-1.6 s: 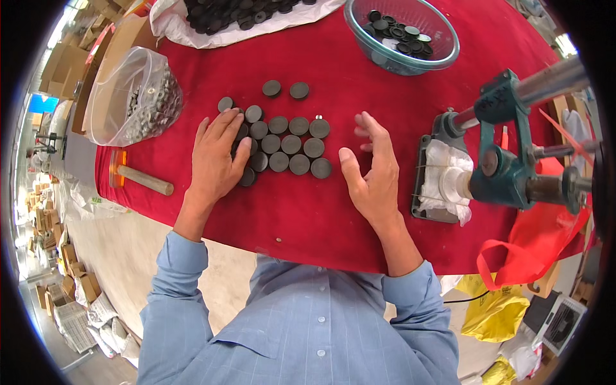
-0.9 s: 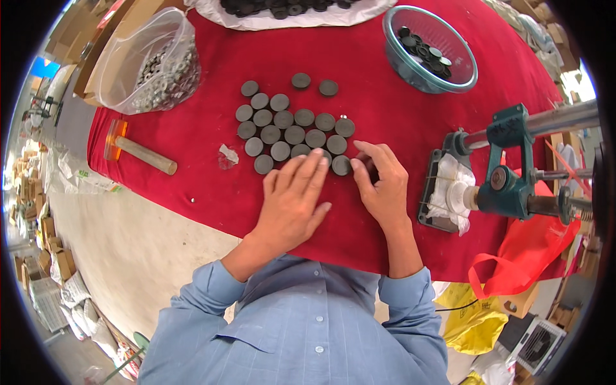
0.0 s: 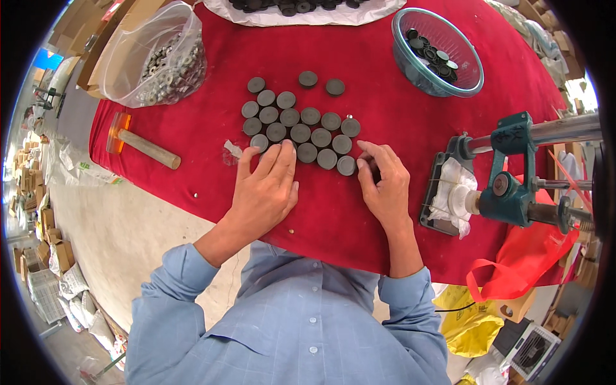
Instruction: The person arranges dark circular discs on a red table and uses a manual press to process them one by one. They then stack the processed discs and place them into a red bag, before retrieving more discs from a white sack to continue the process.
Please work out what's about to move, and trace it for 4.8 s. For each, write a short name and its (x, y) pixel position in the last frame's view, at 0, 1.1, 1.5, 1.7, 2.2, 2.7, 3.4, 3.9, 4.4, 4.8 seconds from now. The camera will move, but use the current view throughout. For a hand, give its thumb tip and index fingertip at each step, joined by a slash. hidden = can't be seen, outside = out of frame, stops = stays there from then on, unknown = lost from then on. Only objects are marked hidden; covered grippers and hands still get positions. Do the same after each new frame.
dark round disc: (276, 132) (276, 132) (276, 132) (276, 132) (276, 132) (291, 144) stops
dark round disc: (335, 87) (335, 87) (335, 87) (335, 87) (335, 87) (346, 94) (350, 98) stops
dark round disc: (308, 79) (308, 79) (308, 79) (308, 79) (308, 79) (329, 87) stops
dark round disc: (286, 100) (286, 100) (286, 100) (286, 100) (286, 100) (346, 114) stops
left hand: (290, 183)/(293, 149) (288, 191)/(269, 155) (282, 192)/(276, 157) (283, 192)/(278, 158) (272, 87)/(263, 65) (327, 97)/(336, 72) (239, 147)/(232, 114) (282, 178)/(270, 135) (309, 160)/(308, 128) (319, 153)/(323, 119)
right hand: (361, 163)/(361, 145) (364, 155)/(363, 138) (359, 160)/(360, 142) (360, 159)/(360, 142) (368, 156)/(368, 140) (382, 149)/(383, 134) (379, 151)/(375, 135) (355, 167)/(366, 143) (365, 158)/(369, 142) (370, 154)/(375, 139)

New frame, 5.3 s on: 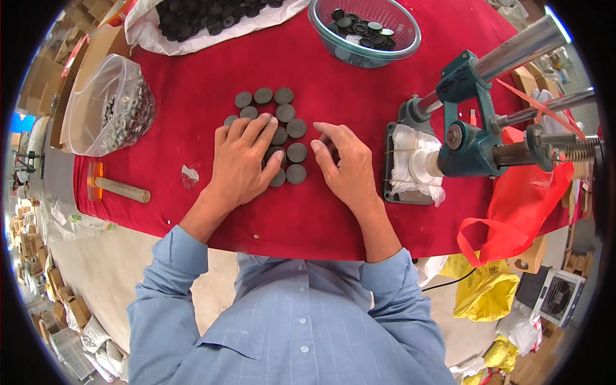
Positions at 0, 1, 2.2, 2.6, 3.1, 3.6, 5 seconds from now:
left hand: (273, 154)/(274, 121) (215, 188)/(208, 168) (220, 191)/(212, 172) (227, 200)/(216, 178) (235, 190)/(224, 169) (246, 142)/(234, 104) (195, 134)/(185, 104)
right hand: (316, 144)/(319, 128) (323, 139)/(306, 120) (323, 193)/(305, 174) (314, 202)/(296, 184) (310, 194)/(293, 168) (343, 174)/(335, 157) (334, 173)/(330, 160)

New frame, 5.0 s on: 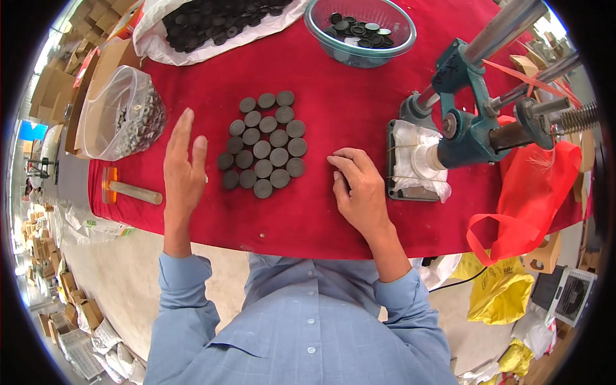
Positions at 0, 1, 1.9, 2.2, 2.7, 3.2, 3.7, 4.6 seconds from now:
left hand: (203, 138)/(193, 110) (266, 193)/(270, 171) (268, 174)/(271, 149) (237, 176)/(224, 149) (274, 203)/(220, 154) (277, 200)/(223, 150) (273, 197)/(226, 148) (240, 189)/(230, 171)

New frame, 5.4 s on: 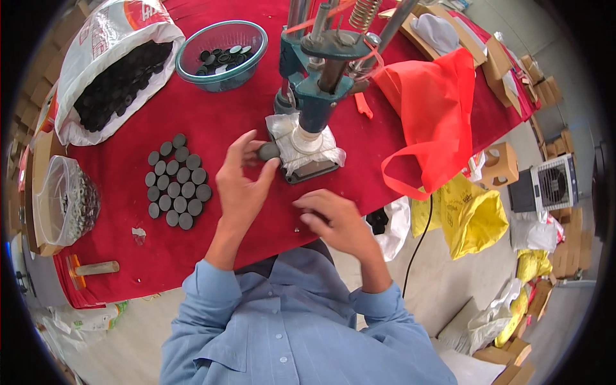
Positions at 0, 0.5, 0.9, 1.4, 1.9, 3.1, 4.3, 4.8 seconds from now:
press lever with red ball knob: (397, 21) (397, 21) (415, 16) (432, 115) (398, 141) (410, 86) (403, 81) (391, 140)
dark round disc: (269, 151) (296, 134) (297, 138) (289, 147) hidden (374, 139) stops
dark round disc: (186, 220) (186, 220) (186, 220) (186, 220) (188, 220) (307, 141) hidden (360, 132)
dark round disc: (194, 207) (194, 207) (194, 207) (194, 207) (194, 207) (194, 207) (304, 145) hidden
left hand: (271, 162)/(253, 132) (308, 153)/(290, 119) (310, 150)/(291, 117) (302, 151)/(287, 124) (202, 229)/(190, 217) (305, 148)/(282, 120) (303, 150)/(283, 122) (284, 157)/(269, 139)
right hand: (306, 216)/(300, 202) (481, 37)/(448, 10) outside (503, 157)/(478, 146) (444, 211)/(423, 198) (505, 86)/(456, 76) (492, 72)/(446, 79) (453, 208)/(419, 186)

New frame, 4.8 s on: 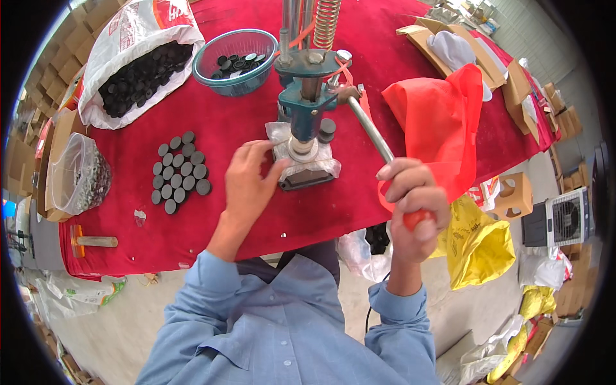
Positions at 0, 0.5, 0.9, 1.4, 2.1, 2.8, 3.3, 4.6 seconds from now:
press lever with red ball knob: (385, 154) (386, 151) (401, 97) (385, 153) (397, 120) (387, 149) (386, 148) (384, 152)
dark round disc: (203, 187) (205, 204) (295, 154) hidden hidden hidden hidden hidden
dark round disc: (189, 183) (189, 183) (189, 183) (189, 183) (272, 155) hidden hidden hidden
dark round disc: (179, 194) (179, 194) (179, 194) (179, 194) (179, 194) (179, 194) (194, 211) hidden
dark round disc: (170, 206) (170, 206) (170, 206) (170, 206) (170, 206) (170, 206) (170, 206) (155, 215)
left hand: (282, 163)/(268, 145) (215, 207)/(208, 188) (300, 160)/(282, 130) (260, 161)/(249, 145) (277, 165)/(268, 142) (258, 172)/(247, 157) (207, 213)/(194, 191) (175, 219)/(165, 204)
right hand: (430, 227)/(400, 202) (435, 227)/(402, 196) (477, 88)/(428, 94) (432, 234)/(400, 199) (469, 150)/(420, 143) (435, 227)/(398, 197) (439, 221)/(399, 194) (427, 232)/(391, 205)

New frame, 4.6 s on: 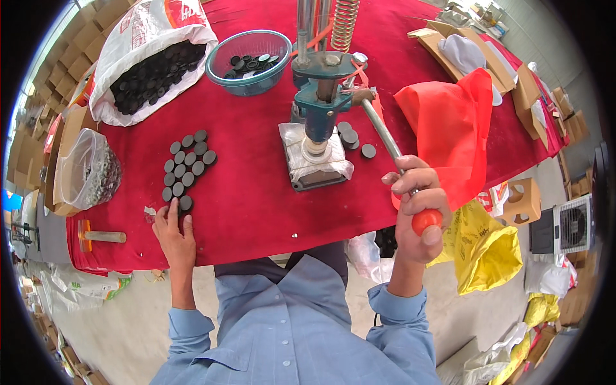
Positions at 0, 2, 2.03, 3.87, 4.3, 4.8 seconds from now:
press lever with red ball knob: (397, 154) (415, 111) (414, 111) (408, 95) (393, 155) (394, 156)
dark round disc: (209, 157) (209, 157) (209, 157) (308, 151) hidden hidden
dark round disc: (200, 136) (200, 136) (200, 136) (200, 136) (213, 140) (227, 144)
dark round disc: (175, 147) (175, 147) (175, 147) (175, 147) (176, 146) (194, 143)
left hand: (185, 216)/(175, 201) (319, 156)/(302, 125) (319, 157)/(301, 125) (318, 153)/(304, 119) (224, 140)/(211, 123) (230, 152)/(225, 131)
right hand: (438, 234)/(403, 207) (484, 117)/(431, 124) (485, 119)/(432, 126) (486, 76)/(430, 95) (431, 242)/(397, 210) (430, 231)/(397, 207)

